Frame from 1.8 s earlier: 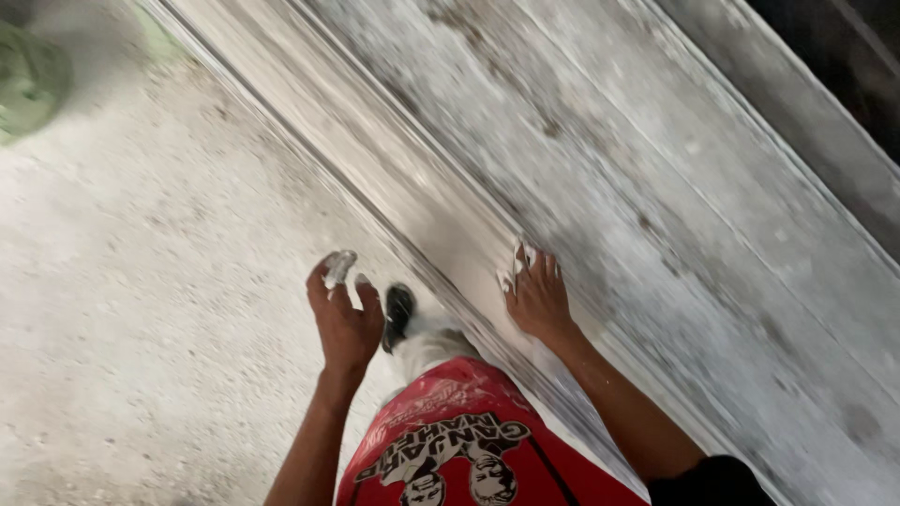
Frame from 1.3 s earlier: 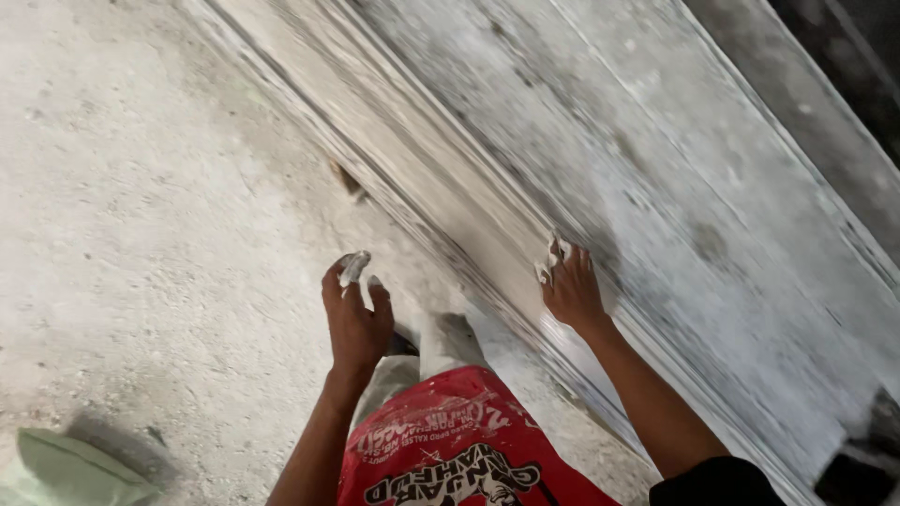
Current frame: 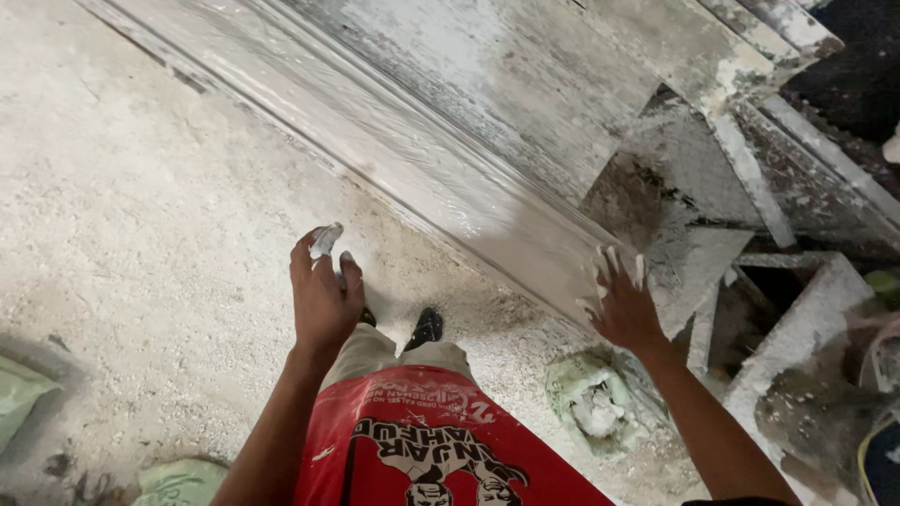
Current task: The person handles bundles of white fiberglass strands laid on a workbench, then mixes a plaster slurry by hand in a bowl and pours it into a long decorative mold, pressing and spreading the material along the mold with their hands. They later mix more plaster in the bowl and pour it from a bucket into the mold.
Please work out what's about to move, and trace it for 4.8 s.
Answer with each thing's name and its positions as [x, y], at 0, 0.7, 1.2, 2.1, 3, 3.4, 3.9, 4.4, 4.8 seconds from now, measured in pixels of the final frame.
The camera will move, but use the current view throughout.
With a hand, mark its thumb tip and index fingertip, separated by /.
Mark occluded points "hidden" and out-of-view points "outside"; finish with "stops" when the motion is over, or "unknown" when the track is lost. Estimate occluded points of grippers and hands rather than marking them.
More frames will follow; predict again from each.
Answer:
left hand: [348, 259]/[336, 233] [311, 256]/[291, 234] [216, 210]/[198, 191] outside outside outside outside outside outside
right hand: [582, 301]/[595, 263] [478, 164]/[483, 150] [359, 24]/[355, 50] outside outside unknown

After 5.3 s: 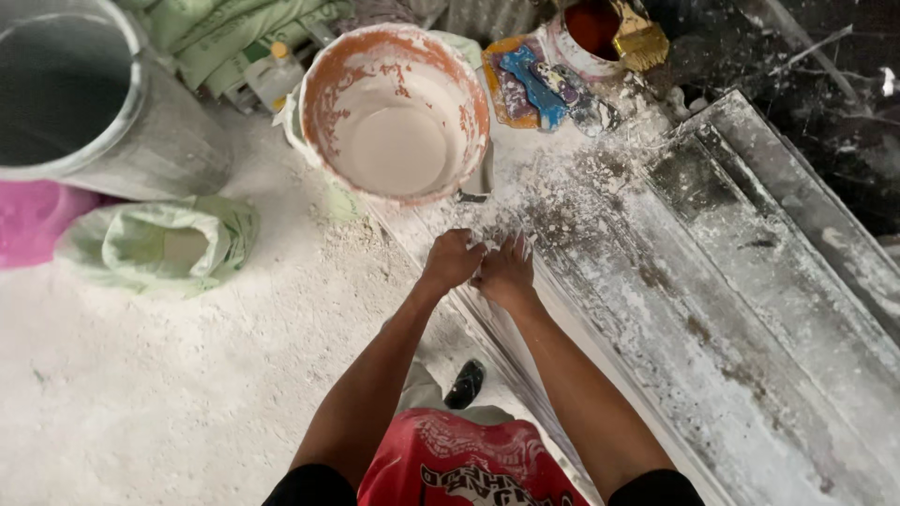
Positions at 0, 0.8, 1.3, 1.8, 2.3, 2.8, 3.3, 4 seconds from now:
short grey string loop: [480, 250] [481, 269] [492, 286] [488, 279] [488, 279] hidden hidden hidden
left hand: [487, 244]/[475, 246] [469, 259]/[460, 264] [471, 273]/[464, 275] [459, 301]/[457, 290] [467, 331]/[458, 327] [487, 329]/[479, 310] [521, 353]/[503, 333] [491, 335]/[482, 316]
right hand: [467, 282]/[490, 250] [481, 291]/[486, 269] [531, 309]/[534, 299] [499, 300]/[516, 296] [501, 302]/[518, 301] [513, 308]/[522, 308] [574, 367]/[582, 356] [513, 280]/[518, 272]

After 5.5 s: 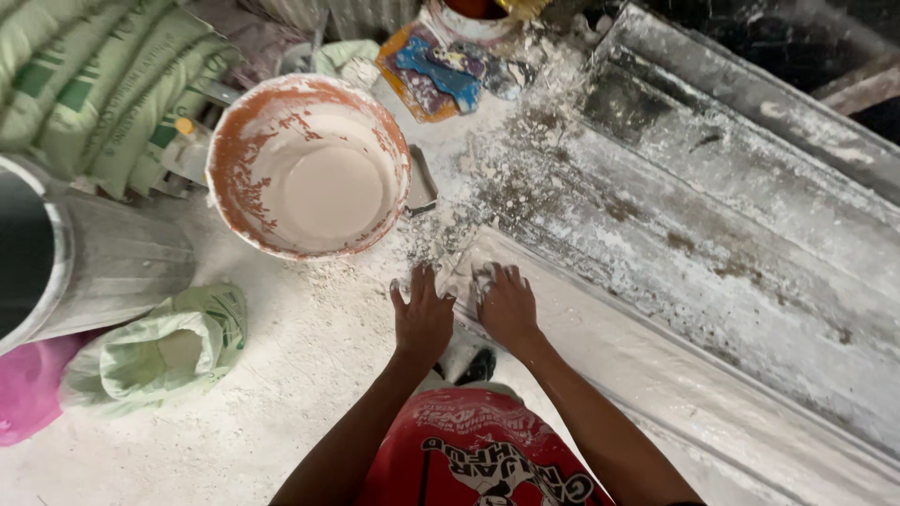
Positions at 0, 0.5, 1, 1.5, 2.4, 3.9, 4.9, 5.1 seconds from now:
left hand: [450, 305]/[443, 306] [448, 312]/[448, 294] [480, 280]/[472, 259] [321, 258]/[331, 259] [356, 182]/[356, 186] [344, 181]/[342, 183] [347, 186]/[348, 191] [354, 189]/[355, 194]
right hand: [483, 305]/[491, 287] [513, 300]/[509, 283] [515, 260]/[517, 247] [382, 199]/[384, 193] [463, 234]/[468, 222] [426, 262]/[429, 261] [436, 273]/[438, 272] [433, 221]/[437, 223]

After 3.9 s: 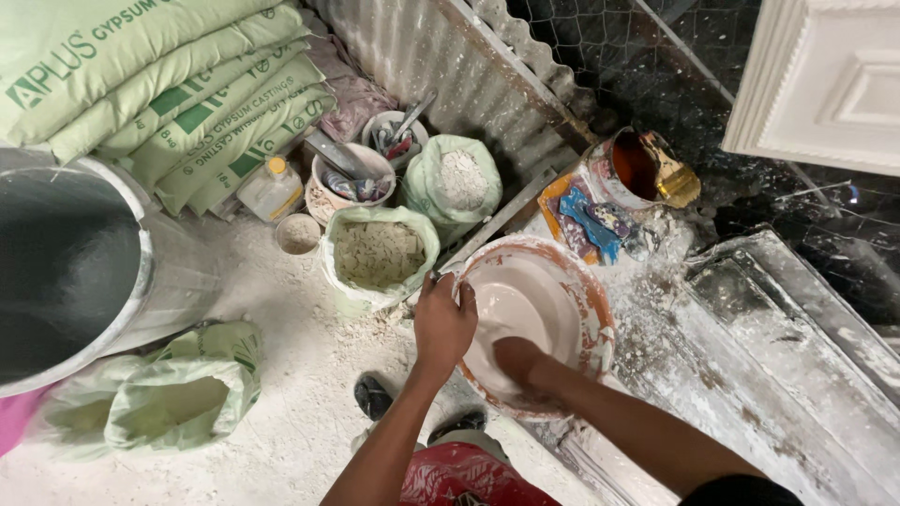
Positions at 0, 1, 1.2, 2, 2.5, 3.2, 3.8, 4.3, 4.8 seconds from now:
left hand: [465, 284]/[455, 281] [470, 290]/[463, 292] [473, 294]/[467, 295] [463, 293]/[456, 294] [459, 289]/[454, 296] [457, 294]/[454, 303] [464, 298]/[459, 299] [457, 292]/[449, 291] [452, 291]/[444, 289]
right hand: [489, 360]/[489, 358] [489, 369]/[488, 367] [502, 321]/[502, 322] [497, 356]/[494, 353] [508, 353]/[505, 350] [483, 306]/[481, 302] [527, 303]/[524, 301] [475, 327]/[471, 322] [471, 319]/[467, 313]

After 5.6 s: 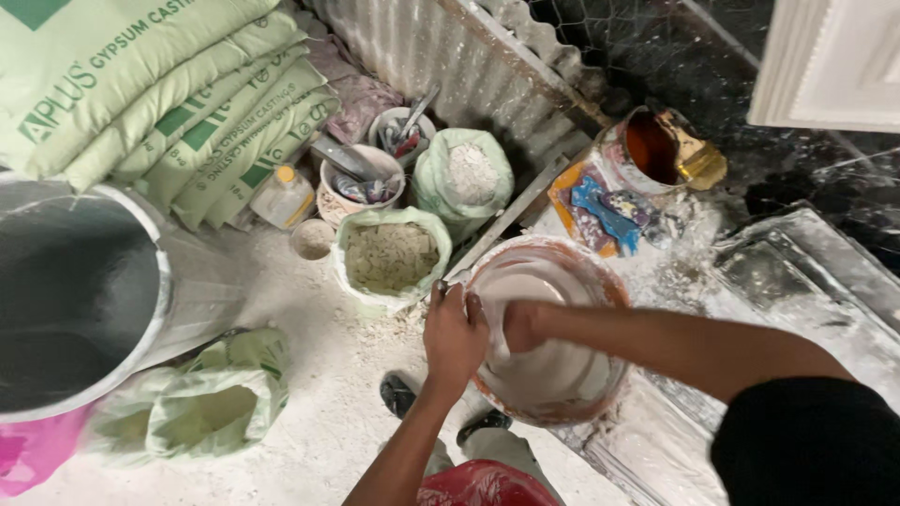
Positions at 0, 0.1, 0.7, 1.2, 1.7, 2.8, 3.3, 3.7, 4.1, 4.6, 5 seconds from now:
orange plastic bucket: [546, 330] [549, 331] [537, 323] [496, 319] [444, 314] [532, 298] [569, 313] [560, 317] [563, 318] [627, 349] [734, 428]
small metal scraper: hidden hidden hidden hidden [535, 278] hidden [531, 224] stops
left hand: [472, 296]/[466, 298] [471, 297]/[467, 299] [463, 292]/[457, 291] [424, 289]/[415, 293] [377, 274]/[365, 280] [481, 288]/[471, 292] [535, 306]/[522, 322] [528, 322]/[513, 343] [534, 327]/[521, 346] [610, 385]/[602, 396] [744, 484]/[741, 490]
right hand: [514, 340]/[509, 339] [520, 301]/[515, 301] [493, 314]/[488, 304] [607, 290]/[604, 277] [541, 281]/[537, 271] [591, 309]/[594, 316] [602, 330]/[593, 326] [596, 330]/[584, 323] [597, 333]/[587, 324] [641, 354]/[626, 353] [727, 432]/[712, 429]

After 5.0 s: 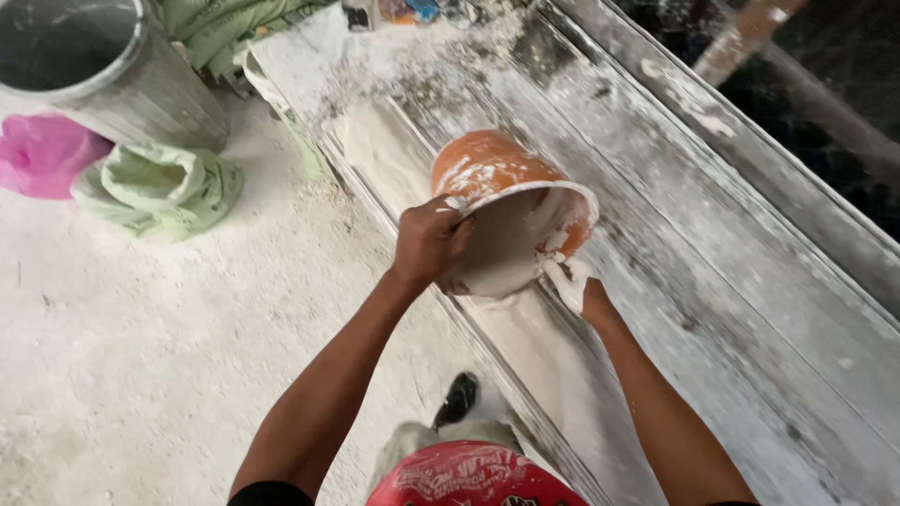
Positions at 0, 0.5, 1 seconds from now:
orange plastic bucket: [510, 211] [673, 395] outside
left hand: [471, 219]/[464, 221] [656, 457]/[650, 456] outside
right hand: [540, 258]/[534, 262] [684, 434]/[675, 431] outside

